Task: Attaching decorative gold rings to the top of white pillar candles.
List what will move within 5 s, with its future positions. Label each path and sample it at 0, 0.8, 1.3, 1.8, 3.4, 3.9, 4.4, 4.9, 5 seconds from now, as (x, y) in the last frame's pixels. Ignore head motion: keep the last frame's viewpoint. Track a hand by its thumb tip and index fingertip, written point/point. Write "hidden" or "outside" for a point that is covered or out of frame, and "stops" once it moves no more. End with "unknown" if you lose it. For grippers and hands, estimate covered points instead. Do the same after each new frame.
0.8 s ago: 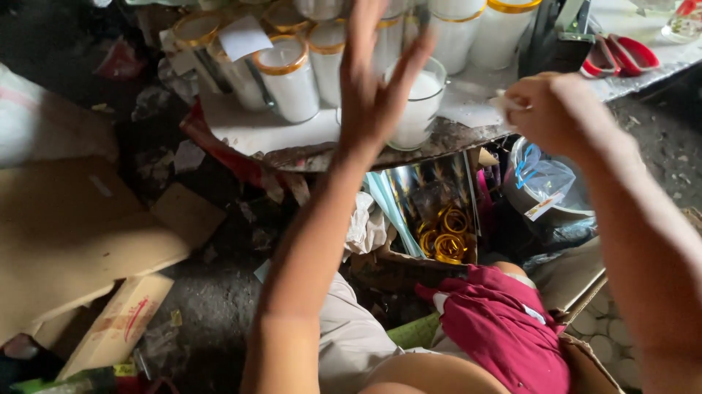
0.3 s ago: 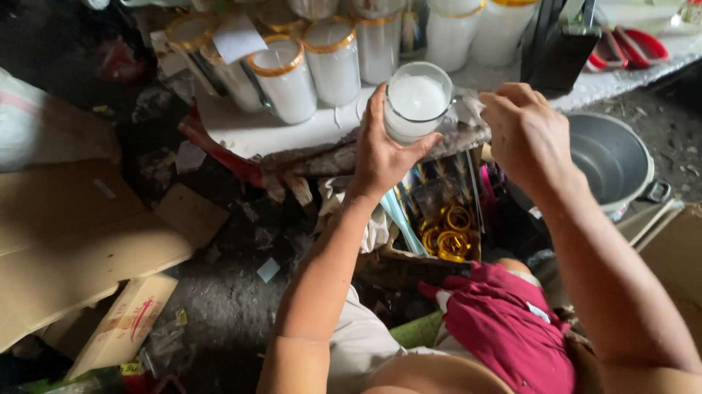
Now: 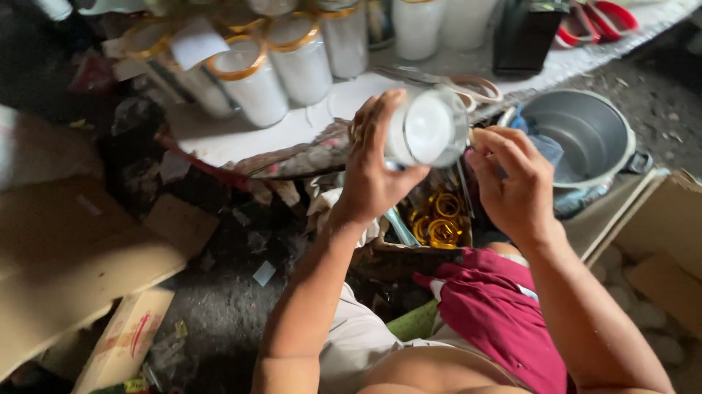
white candle in clear glass: (422, 128) (454, 187) (448, 188) (455, 190) hidden hidden hidden (368, 78) (368, 78)
gold decorative ring: hidden hidden hidden hidden hidden hidden (452, 186) (410, 27) (384, 25)
left hand: (435, 157)/(398, 98) (453, 218)/(429, 157) (447, 213)/(426, 159) (440, 214)/(431, 163) unknown
right hand: (477, 152)/(474, 136) (447, 248)/(464, 178) (437, 257)/(446, 195) (554, 219)/(517, 184) (463, 203)/(466, 204) (460, 226)/(458, 223) (461, 183)/(460, 176) (419, 61)/(425, 42) (392, 56)/(393, 42)

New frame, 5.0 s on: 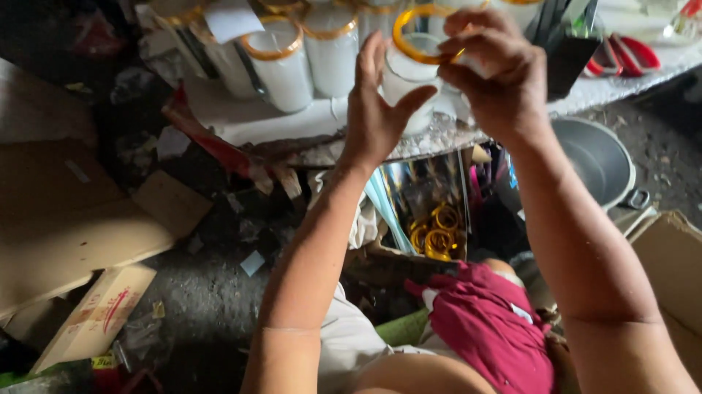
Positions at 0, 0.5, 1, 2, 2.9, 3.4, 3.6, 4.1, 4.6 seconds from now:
white candle in clear glass: (409, 88) (409, 92) (423, 90) (430, 82) stops
gold decorative ring: (428, 35) (418, 57) (427, 61) (436, 54) stops
strip of clear tape: hidden hidden hidden hidden (554, 200) (547, 217) (592, 194) (511, 124) (505, 127)
strip of clear tape: hidden hidden hidden hidden (576, 41) (572, 62) (569, 100) hidden hidden
left hand: (432, 92)/(374, 31) (430, 92)/(394, 34) (430, 97)/(409, 36) (558, 133)/(553, 98) (579, 54)/(577, 63) (576, 65)/(580, 71) (562, 70)/(574, 68) (389, 80)/(390, 78) (418, 94)/(394, 36)
right hand: (437, 66)/(442, 53) (427, 78)/(421, 68) (448, 82)/(453, 42) (609, 15)/(614, 5) (549, 198)/(571, 183) (552, 206)/(572, 189) (583, 191)/(624, 173) (520, 127)/(525, 117) (512, 131)/(518, 116)

